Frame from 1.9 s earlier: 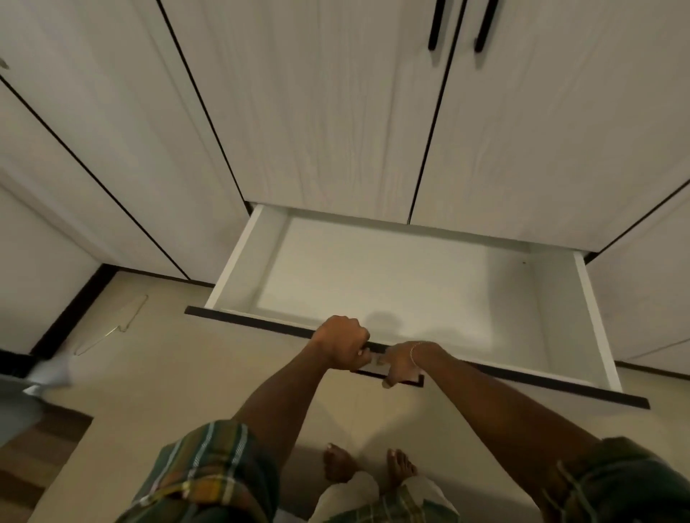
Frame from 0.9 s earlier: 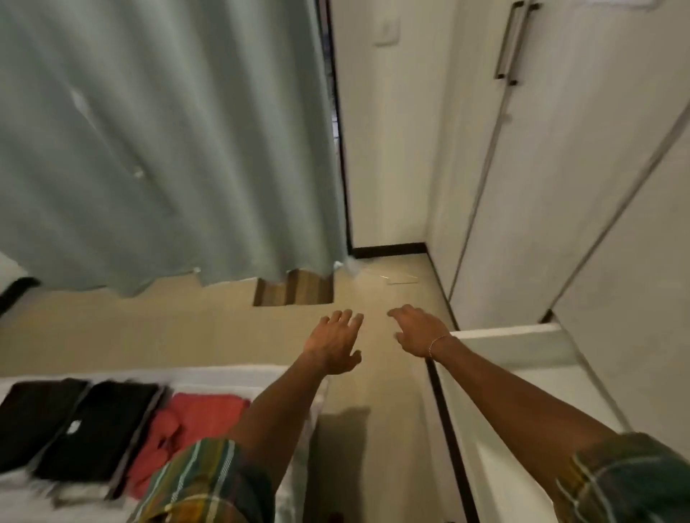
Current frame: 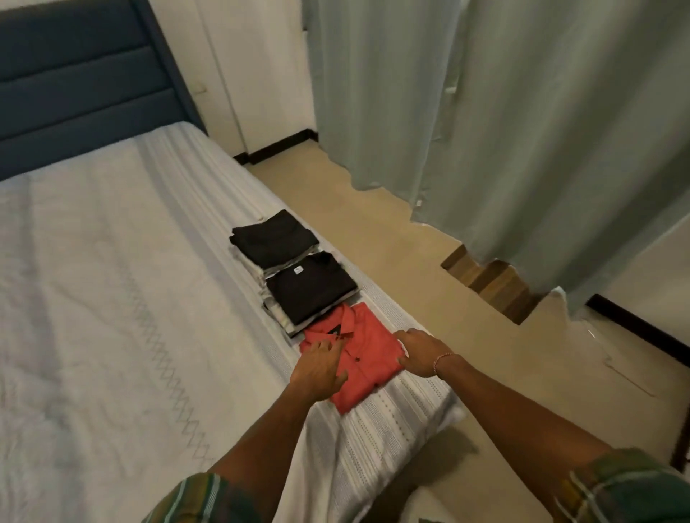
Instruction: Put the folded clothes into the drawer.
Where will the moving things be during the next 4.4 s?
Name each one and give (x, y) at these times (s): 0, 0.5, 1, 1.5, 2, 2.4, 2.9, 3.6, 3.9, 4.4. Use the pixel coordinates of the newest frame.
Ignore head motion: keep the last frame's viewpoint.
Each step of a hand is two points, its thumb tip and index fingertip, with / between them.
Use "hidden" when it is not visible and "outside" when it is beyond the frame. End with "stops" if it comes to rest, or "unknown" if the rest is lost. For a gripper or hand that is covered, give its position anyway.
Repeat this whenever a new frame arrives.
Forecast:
folded red collared shirt: (354, 354) (353, 349) (352, 354) (367, 334) (478, 327) outside outside outside outside outside
left hand: (345, 370)/(341, 340) (331, 367)/(315, 373) (315, 355)/(320, 370) (327, 318)/(332, 331) (444, 278)/(438, 293) (670, 343)/(644, 348) outside outside outside outside
right hand: (398, 357)/(399, 339) (381, 340)/(384, 324) (364, 325)/(374, 328) (391, 310)/(396, 315) (529, 319)/(531, 329) outside outside outside outside outside

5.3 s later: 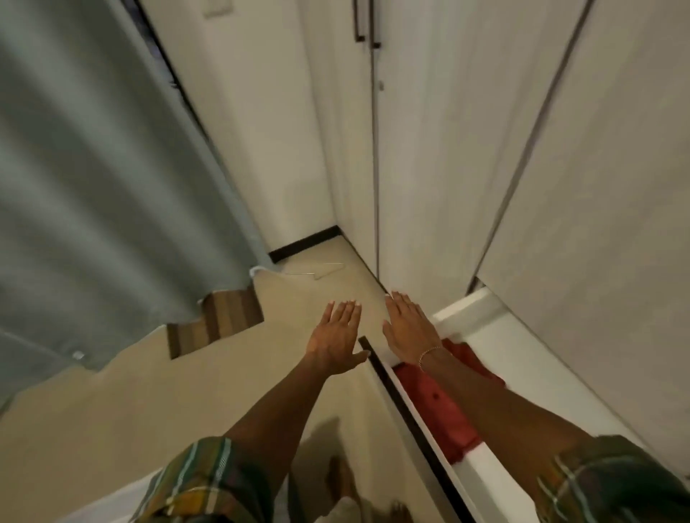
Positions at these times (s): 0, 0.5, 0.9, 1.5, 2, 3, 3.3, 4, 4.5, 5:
folded stack topped by black T-shirt with white label: outside outside outside outside outside outside outside (259, 349) (410, 333) (535, 439)
left hand: (370, 347)/(358, 300) (151, 426)/(101, 408) outside outside outside outside outside (182, 320)/(208, 336) (365, 273)/(364, 296) (507, 361)/(498, 376)
right hand: (385, 320)/(389, 292) (157, 369)/(153, 342) outside outside outside outside outside (277, 309)/(297, 318) (457, 307)/(458, 322) (615, 452)/(599, 463)

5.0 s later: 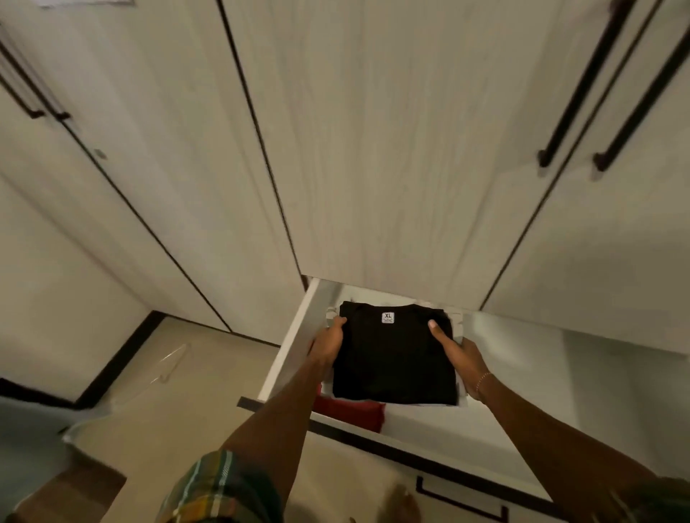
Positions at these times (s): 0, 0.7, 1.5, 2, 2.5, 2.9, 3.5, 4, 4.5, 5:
folded stack topped by black T-shirt with white label: (394, 354) (438, 403) (442, 419) stops
left hand: (346, 316)/(351, 331) (399, 371)/(397, 376) (397, 385)/(378, 370) (256, 392)/(220, 369) outside unknown
right hand: (429, 322)/(430, 335) (469, 386)/(468, 396) (442, 393)/(456, 359) (280, 372)/(263, 338) outside outside unknown

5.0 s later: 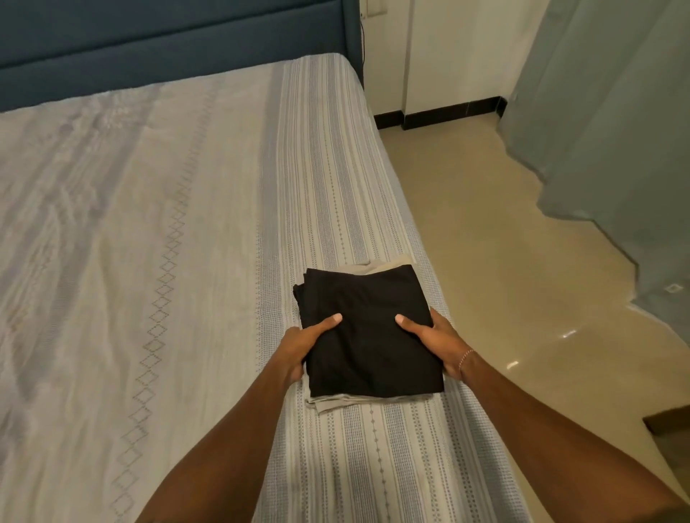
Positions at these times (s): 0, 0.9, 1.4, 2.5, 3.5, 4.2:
folded stack of black and beige trousers: (370, 333) outside hidden hidden hidden hidden
left hand: (341, 318)/(328, 330) outside unknown
right hand: (394, 316)/(403, 310) outside unknown

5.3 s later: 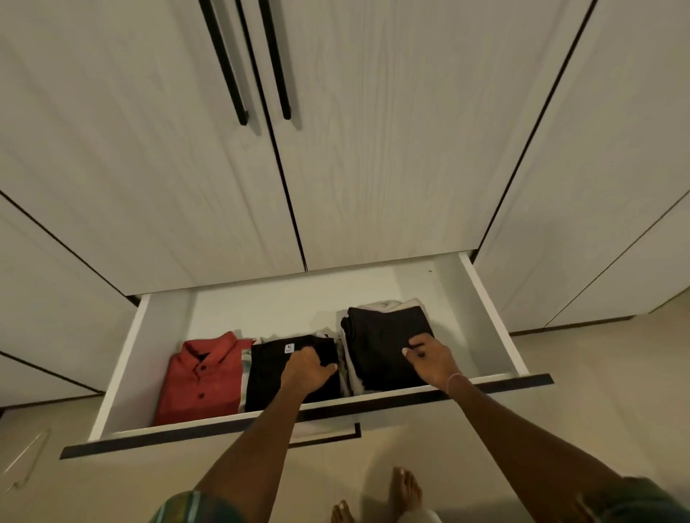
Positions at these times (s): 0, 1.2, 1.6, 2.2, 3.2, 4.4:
wide white drawer with black handle: (313, 356) (314, 343) (307, 317) (315, 274) (308, 265) (270, 311)
left hand: (335, 365)/(317, 374) (259, 354)/(274, 359) (264, 310)/(280, 322) (248, 264)/(277, 288) (254, 253)/(281, 272) outside
right hand: (404, 351)/(410, 346) (395, 331)/(413, 360) (372, 294)/(387, 307) (341, 266)/(348, 275) (331, 259)/(336, 266) outside

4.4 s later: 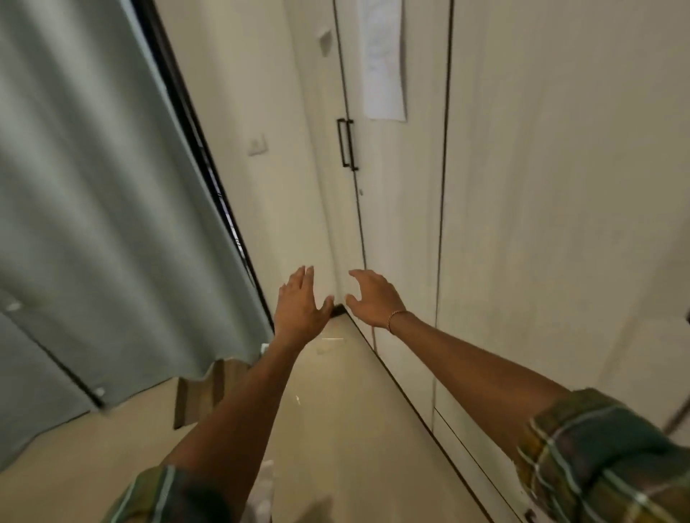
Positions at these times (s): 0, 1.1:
left hand: (332, 294)/(307, 266) (151, 78)/(95, 31)
right hand: (347, 295)/(353, 271) (233, 92)/(227, 38)

